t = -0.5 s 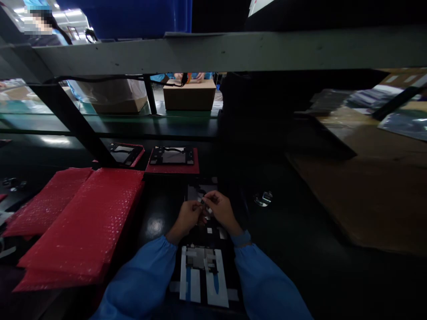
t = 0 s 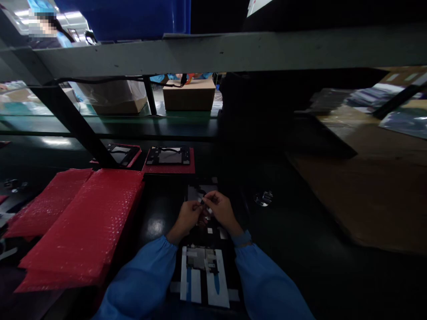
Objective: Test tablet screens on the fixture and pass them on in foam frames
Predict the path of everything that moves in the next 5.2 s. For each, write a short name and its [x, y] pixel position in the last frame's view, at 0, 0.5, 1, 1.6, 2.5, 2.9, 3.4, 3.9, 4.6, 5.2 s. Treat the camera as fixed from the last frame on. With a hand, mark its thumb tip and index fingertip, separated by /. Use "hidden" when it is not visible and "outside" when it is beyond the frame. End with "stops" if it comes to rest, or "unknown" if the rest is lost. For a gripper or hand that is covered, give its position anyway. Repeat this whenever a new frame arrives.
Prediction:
black tablet screen panel: [204, 210] [204, 210] [205, 210] [207, 209] [189, 202] [190, 203] [194, 201] [194, 205] [198, 196] [202, 194]
left hand: [205, 205]/[206, 211] [204, 206]/[206, 212] [207, 203]/[206, 213] [191, 197]/[188, 190] [200, 224]/[201, 213] [189, 220]/[190, 220] [189, 220]/[191, 223] [189, 223]/[192, 225] [192, 240]/[198, 226] [193, 242]/[201, 221]
right hand: [202, 198]/[205, 199] [202, 200]/[204, 200] [201, 201]/[205, 202] [223, 200]/[224, 199] [210, 225]/[204, 221] [214, 289]/[207, 284] [212, 283]/[201, 273] [208, 286]/[202, 272] [208, 249]/[202, 247] [213, 195]/[211, 186]

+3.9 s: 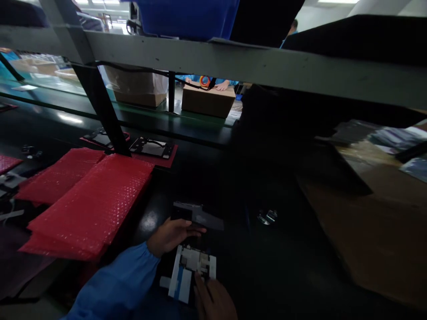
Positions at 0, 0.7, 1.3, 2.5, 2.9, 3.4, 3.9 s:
black tablet screen panel: [199, 205] [206, 198] [211, 197] [207, 196] [215, 206] [222, 209] [226, 216]
left hand: [191, 222]/[194, 224] [194, 239]/[201, 227] [195, 241]/[204, 223] [197, 235]/[206, 218] [197, 247]/[208, 232] [199, 250]/[208, 236] [192, 252]/[195, 233]
right hand: [198, 286]/[194, 271] [210, 251]/[203, 248] [224, 200]/[222, 191] [206, 201]/[194, 195] [258, 180]/[257, 175] [253, 184]/[253, 187] [280, 181]/[271, 182]

